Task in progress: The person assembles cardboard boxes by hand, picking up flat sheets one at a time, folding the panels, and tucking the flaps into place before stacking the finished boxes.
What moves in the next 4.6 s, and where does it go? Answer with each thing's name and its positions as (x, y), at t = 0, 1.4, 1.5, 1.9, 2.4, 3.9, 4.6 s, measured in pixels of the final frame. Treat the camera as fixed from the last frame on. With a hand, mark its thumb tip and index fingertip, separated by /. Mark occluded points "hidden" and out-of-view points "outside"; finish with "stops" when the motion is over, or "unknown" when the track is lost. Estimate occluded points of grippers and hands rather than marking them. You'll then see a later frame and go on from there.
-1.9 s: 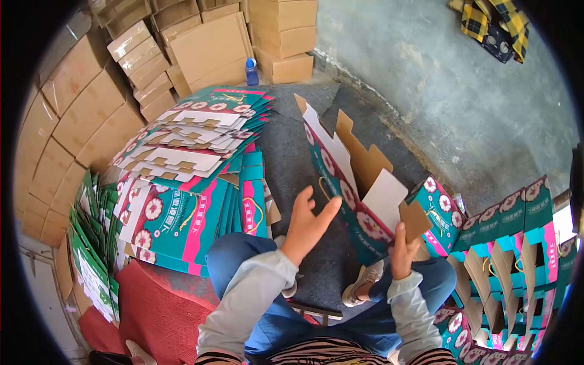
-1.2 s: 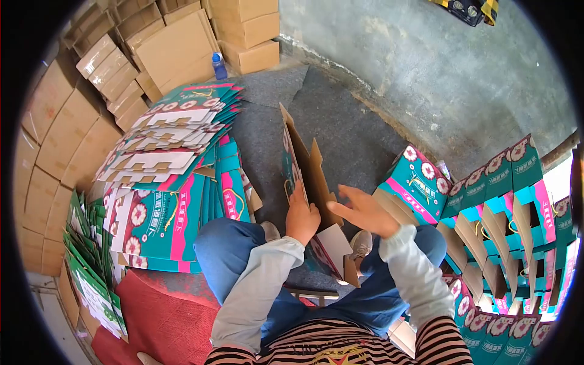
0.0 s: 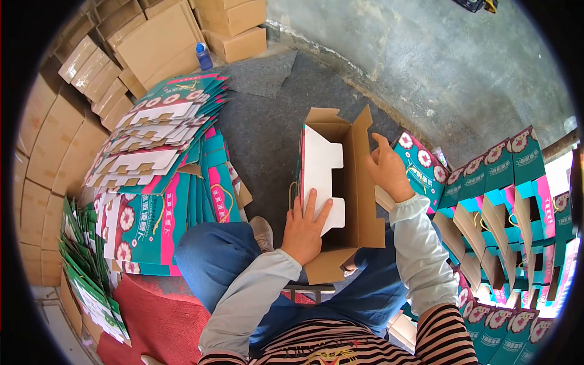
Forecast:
teal and pink cardboard gift box: (339, 192) (333, 195) (337, 171) (334, 153) (329, 186) (334, 194) (342, 195)
left hand: (312, 235)/(329, 201) (204, 181)/(219, 171) (199, 186)/(212, 177) (211, 135)/(206, 130) (267, 115)/(262, 115) (302, 159)/(283, 132) (325, 172)/(322, 140)
right hand: (369, 158)/(374, 139) (384, 161)/(396, 166) (391, 156)/(409, 163) (389, 188)/(385, 188) (374, 205)/(372, 208) (337, 191)/(336, 175) (337, 118)/(341, 122)

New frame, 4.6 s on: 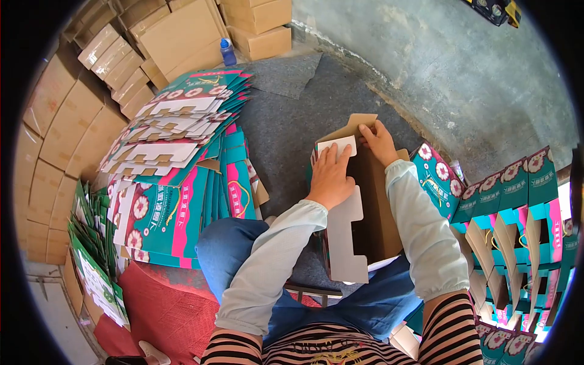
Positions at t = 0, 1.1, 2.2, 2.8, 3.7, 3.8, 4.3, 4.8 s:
teal and pink cardboard gift box: (360, 203) (369, 210) (365, 205) (362, 205) (367, 209) (362, 207) (354, 195) (350, 192)
left hand: (345, 178)/(345, 146) (373, 180)/(345, 150) (369, 251)/(359, 222) (373, 274)/(377, 242) (367, 271)/(368, 255) (352, 262)/(354, 246) (321, 226)/(309, 207) (322, 230)/(314, 218)
right hand: (360, 125)/(364, 130) (393, 259)/(393, 247) (379, 246)/(381, 233) (363, 157)/(363, 145) (406, 174)/(408, 174) (410, 178)/(412, 182) (413, 176)/(403, 192) (446, 211)/(450, 206)

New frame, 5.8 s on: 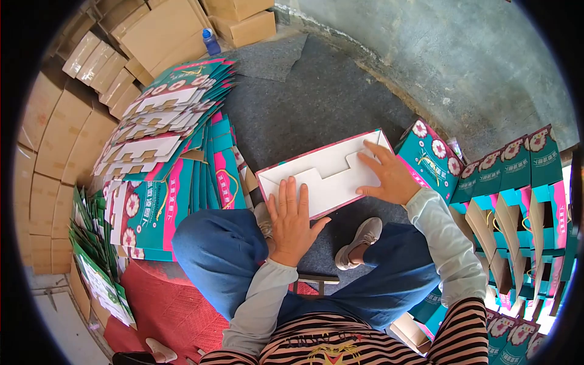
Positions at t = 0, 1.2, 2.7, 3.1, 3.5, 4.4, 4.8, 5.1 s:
teal and pink cardboard gift box: (324, 178) (328, 180) (341, 201) (339, 197) (340, 198) stops
left hand: (324, 218)/(305, 185) (266, 184)/(259, 177) (267, 182)/(278, 184) (282, 185)/(272, 184) (288, 188)/(278, 188) (277, 172)/(275, 167) stops
right hand: (361, 190)/(363, 152) (397, 143)/(396, 145) (391, 170)/(383, 174) (388, 176)/(382, 174) (382, 182)/(382, 177) (400, 169)/(397, 160) (402, 169)/(397, 161) (405, 170)/(398, 160)

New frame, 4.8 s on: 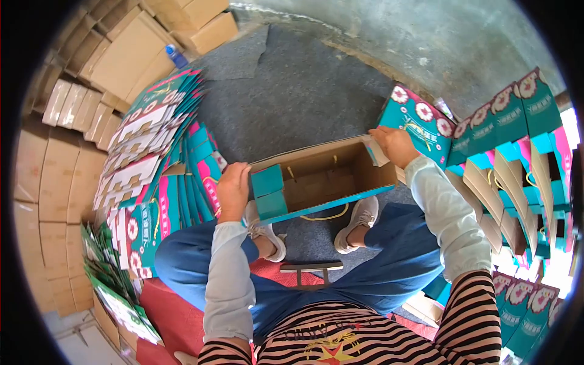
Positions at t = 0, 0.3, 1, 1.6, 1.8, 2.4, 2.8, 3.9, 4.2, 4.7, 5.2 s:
teal and pink cardboard gift box: (321, 181) (318, 181) (319, 183) (318, 177) (319, 179) (334, 164) (341, 158) (324, 171) (315, 182) stops
left hand: (248, 169)/(245, 167) (248, 169)/(246, 166) (251, 168)/(244, 167) (220, 207)/(210, 203) (112, 317)/(95, 285) (133, 344)/(117, 336) (153, 335)/(148, 321) unknown
right hand: (379, 140)/(371, 133) (382, 140)/(372, 132) (382, 141)/(373, 134) (376, 137)/(370, 132) (377, 140)/(373, 135) (374, 138)/(374, 129) (380, 141)/(377, 121) (376, 149)/(370, 127) (371, 151)/(364, 127) (352, 157)/(354, 134) (341, 133)/(344, 132)

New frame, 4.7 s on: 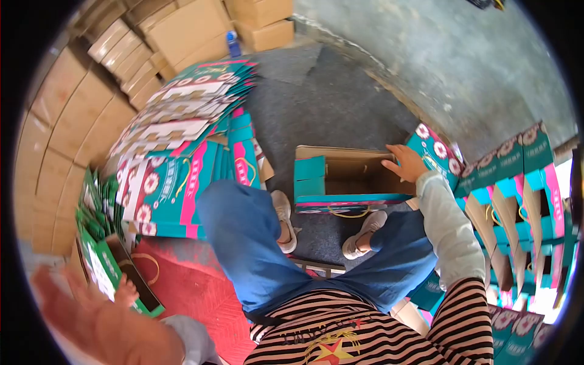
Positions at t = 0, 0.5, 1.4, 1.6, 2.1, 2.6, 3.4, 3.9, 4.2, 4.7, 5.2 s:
right hand: (385, 163)/(389, 147) (381, 142)/(381, 143) (390, 175)/(391, 158) (389, 180)/(389, 162) (375, 183)/(380, 161) (368, 183)/(369, 159) (364, 177)/(366, 159) (365, 178)/(364, 159) (362, 188)/(361, 158) (357, 187)/(358, 164) (358, 185)/(360, 164)

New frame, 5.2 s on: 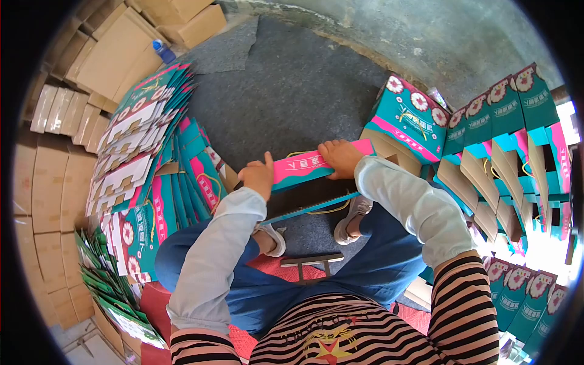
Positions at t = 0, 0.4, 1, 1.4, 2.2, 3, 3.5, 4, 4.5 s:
left hand: (267, 198)/(264, 155) (257, 187)/(259, 158) (280, 194)/(265, 162) (275, 189)/(264, 164) (278, 190)/(265, 165) (283, 193)/(273, 166) (280, 194)/(271, 170) (282, 198)/(273, 173) (289, 193)/(276, 166)
right hand: (329, 176)/(325, 151) (359, 169)/(345, 141) (359, 167)/(345, 139) (358, 167)/(344, 141) (358, 166)/(345, 143) (358, 166)/(346, 143) (359, 165)/(346, 144) (340, 180)/(332, 154) (338, 177)/(326, 150)

